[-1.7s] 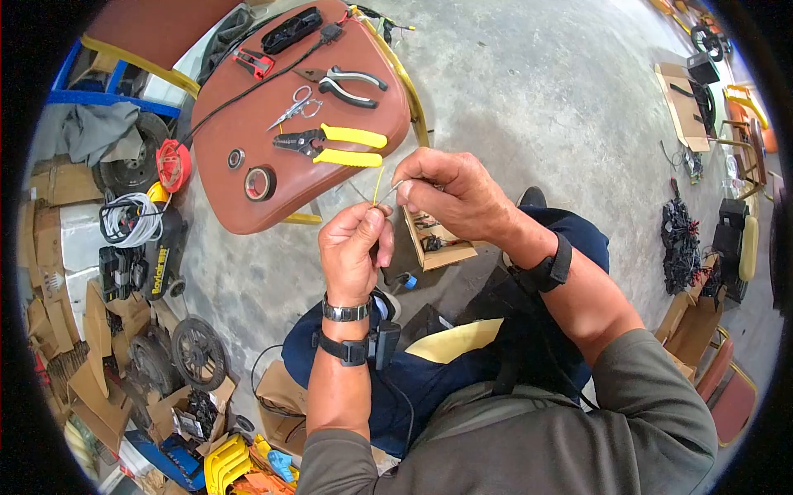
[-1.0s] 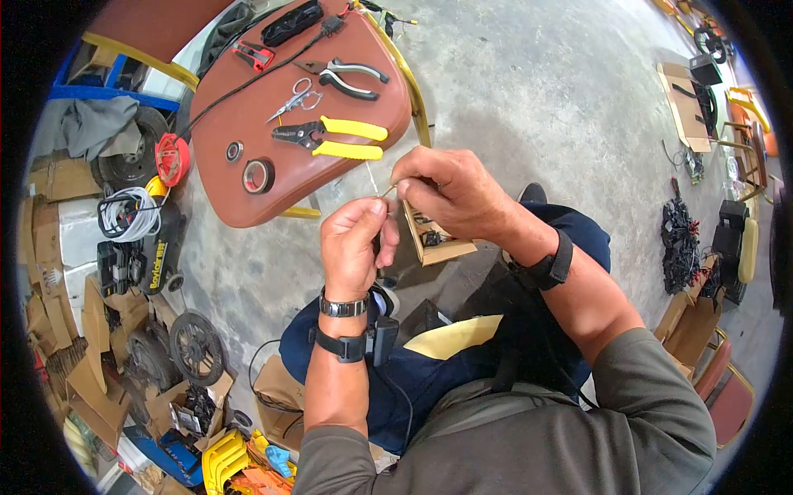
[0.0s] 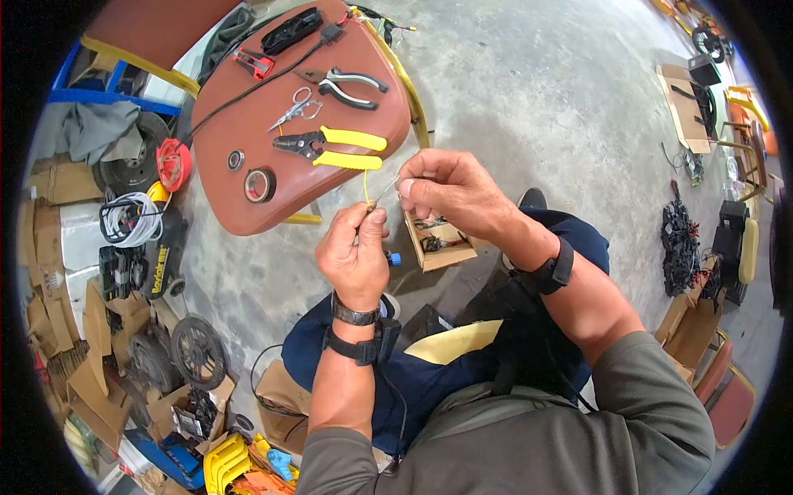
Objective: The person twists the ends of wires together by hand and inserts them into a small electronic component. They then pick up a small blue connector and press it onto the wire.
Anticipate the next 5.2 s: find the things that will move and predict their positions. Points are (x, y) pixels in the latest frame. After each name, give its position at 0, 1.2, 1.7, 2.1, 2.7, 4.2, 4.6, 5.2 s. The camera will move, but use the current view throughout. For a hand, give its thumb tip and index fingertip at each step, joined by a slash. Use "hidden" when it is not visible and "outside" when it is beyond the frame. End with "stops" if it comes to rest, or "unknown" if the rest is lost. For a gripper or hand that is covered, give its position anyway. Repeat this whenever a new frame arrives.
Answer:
short black cable with yellow and white wire ends and blue connector: (370, 209) (393, 199) (392, 201) (385, 203) (378, 202) (376, 204) (389, 206) (392, 209)
left hand: (376, 212)/(372, 204) (400, 204)/(392, 195) (395, 206)/(395, 199) (389, 208)/(394, 205) (379, 204)/(392, 209) (383, 207)/(382, 198) (396, 214)/(388, 204) (400, 217)/(393, 208)
right hand: (404, 186)/(398, 189) (415, 170)/(407, 169) (413, 172)/(407, 171) (409, 178)/(404, 176) (410, 182)/(404, 180) (401, 191)/(395, 189) (408, 183)/(400, 182) (408, 185)/(402, 185)

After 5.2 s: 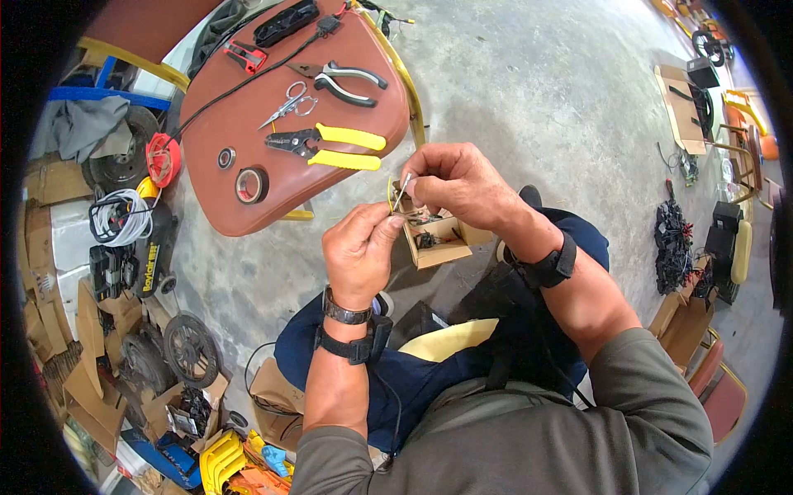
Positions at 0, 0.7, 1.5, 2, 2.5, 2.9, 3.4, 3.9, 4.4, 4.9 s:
short black cable with yellow and white wire ends and blue connector: (392, 213) (386, 211) (383, 201) (395, 209) (400, 222) (379, 212) (368, 204) (368, 204) (356, 198) (366, 201)
left hand: (399, 220)/(393, 211) (390, 215)/(398, 218) (379, 201)/(391, 206) (394, 211)/(397, 213) (404, 231)/(399, 226) (388, 217)/(384, 209) (373, 208)/(372, 199) (368, 208)/(378, 204) (358, 200)/(361, 191) (370, 207)/(368, 199)

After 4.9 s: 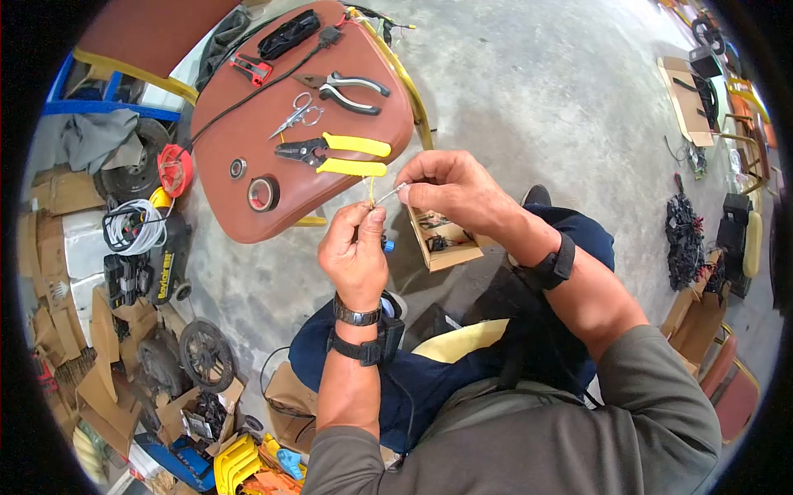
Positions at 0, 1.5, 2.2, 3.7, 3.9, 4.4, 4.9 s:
short black cable with yellow and white wire ends and blue connector: (373, 207) (389, 214) (386, 212) (391, 212) (394, 211) (400, 212) (401, 213)
left hand: (377, 212)/(375, 205) (392, 218)/(386, 213) (390, 216)/(388, 211) (392, 213)/(402, 218) (392, 212)/(401, 214) (400, 218)/(404, 216) (401, 219)/(403, 214)

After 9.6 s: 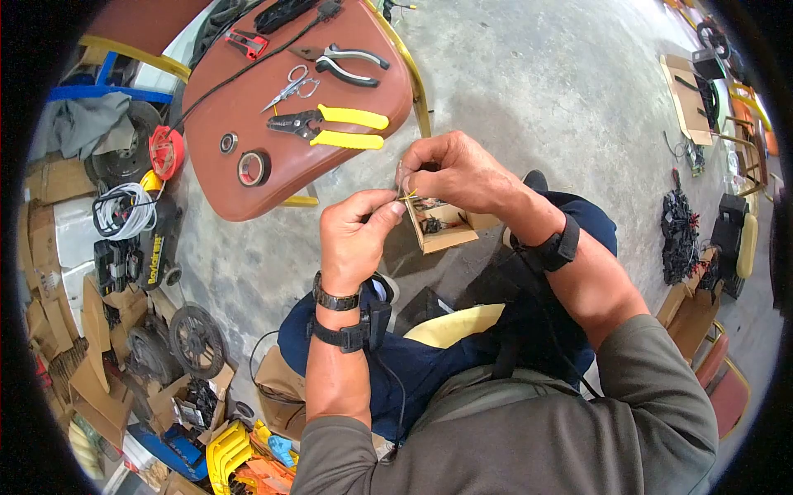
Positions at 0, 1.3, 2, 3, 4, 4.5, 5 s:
short black cable with yellow and white wire ends and blue connector: (398, 199) (374, 183) (376, 188) (394, 193) (402, 193) stops
left hand: (398, 208)/(396, 199) (371, 187)/(381, 184) (369, 192)/(384, 190) (398, 200)/(389, 194) (399, 201)/(393, 193) (402, 203)/(395, 197) (406, 204)/(398, 199)
right hand: (410, 185)/(406, 188) (403, 173)/(397, 173) (409, 167)/(407, 171) (417, 161)/(411, 164) (419, 166)/(414, 168) (413, 168)/(411, 169) (411, 154)/(414, 169)

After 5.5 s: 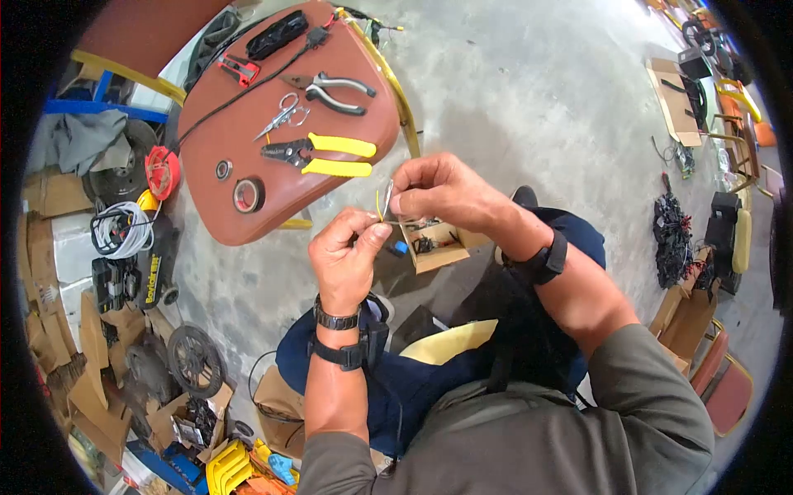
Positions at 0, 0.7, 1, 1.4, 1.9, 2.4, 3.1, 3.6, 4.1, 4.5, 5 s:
left hand: (384, 227)/(378, 227) (379, 230)/(379, 231) (383, 231)/(378, 230) (386, 234)/(379, 232) (386, 233)/(380, 229) (381, 235)/(377, 232) (390, 234)/(384, 232) (382, 232)/(377, 230) (368, 225)/(375, 225) (360, 219)/(375, 220) (360, 221)/(375, 224)

